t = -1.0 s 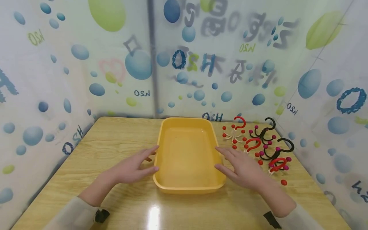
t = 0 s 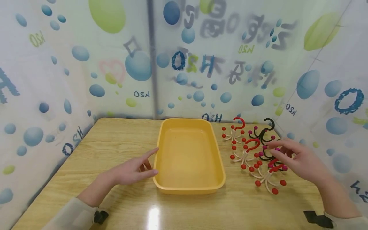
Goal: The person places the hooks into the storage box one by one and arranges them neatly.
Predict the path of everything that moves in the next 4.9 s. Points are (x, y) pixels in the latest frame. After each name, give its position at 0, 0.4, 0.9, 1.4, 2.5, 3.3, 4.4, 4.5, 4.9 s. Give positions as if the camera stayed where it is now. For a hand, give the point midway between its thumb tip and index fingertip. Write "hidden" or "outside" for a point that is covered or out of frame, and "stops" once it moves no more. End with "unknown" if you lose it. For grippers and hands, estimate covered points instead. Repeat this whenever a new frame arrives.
red and white multi-prong hook: (270, 175) (270, 175) (269, 174) (269, 175) (261, 167) (227, 151) (186, 139) (184, 139) (178, 135)
right hand: (266, 150) (279, 158) (278, 162) (278, 162) (271, 152) (233, 134) (187, 126) (185, 125) (181, 122)

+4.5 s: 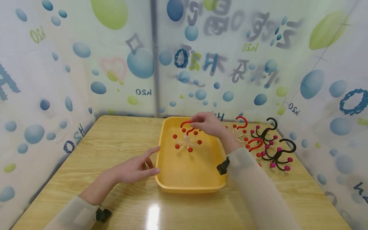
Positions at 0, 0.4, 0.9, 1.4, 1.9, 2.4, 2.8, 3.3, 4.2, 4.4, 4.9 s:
red and white multi-prong hook: (187, 138) (181, 134) (178, 132) stops
red and white multi-prong hook: (254, 147) (254, 147) (254, 147) (254, 147) (254, 147) (254, 147) (254, 147) (254, 147) (253, 154) stops
right hand: (187, 124) (183, 121) (180, 120) (179, 119) (180, 117) (197, 115) (223, 118) (246, 128) (254, 140) stops

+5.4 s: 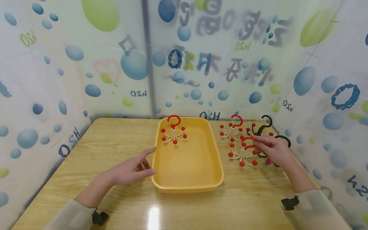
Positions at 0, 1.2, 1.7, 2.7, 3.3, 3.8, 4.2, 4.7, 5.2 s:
red and white multi-prong hook: (243, 151) (221, 133) (197, 128) (192, 129) stops
right hand: (251, 140) (230, 118) (206, 115) (198, 119) (198, 119) (199, 117) (207, 117) (227, 117) (240, 117)

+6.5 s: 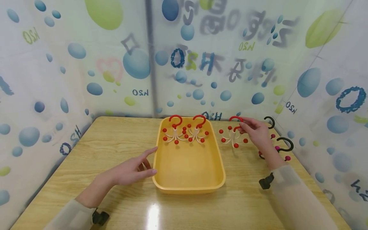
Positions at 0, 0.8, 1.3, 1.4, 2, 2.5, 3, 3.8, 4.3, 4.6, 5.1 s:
red and white multi-prong hook: (232, 134) (222, 143) (192, 147) (188, 147) (178, 149) (176, 147) stops
right hand: (238, 121) (225, 126) (199, 132) (195, 133) (182, 137) (179, 135) (178, 134) (178, 133) (190, 131) (203, 132) (229, 129)

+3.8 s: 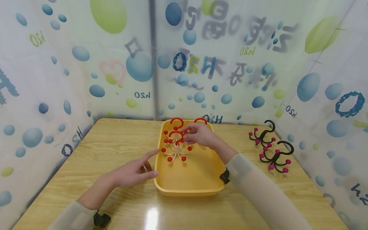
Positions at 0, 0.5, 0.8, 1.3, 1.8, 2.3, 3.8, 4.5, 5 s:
black hook with pink ball tips: (277, 157) (277, 157) (277, 157) (277, 157) (277, 157) (277, 157) (277, 157) (257, 148) (237, 143)
right hand: (179, 136) (191, 133) (204, 135) (230, 132) (272, 129) (287, 139) (284, 144) (267, 135) (245, 127)

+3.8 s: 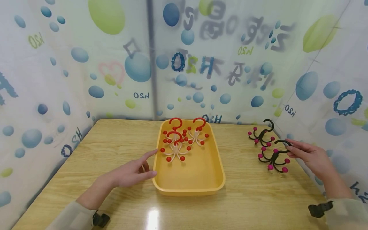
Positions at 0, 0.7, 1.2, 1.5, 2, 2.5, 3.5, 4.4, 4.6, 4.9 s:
black hook with pink ball tips: (275, 156) (255, 147) (234, 141) (219, 141) (203, 143) (198, 146) stops
right hand: (283, 143) (266, 134) (243, 127) (227, 125) (207, 128) (201, 133) (201, 134) (217, 140) (223, 144) (232, 147)

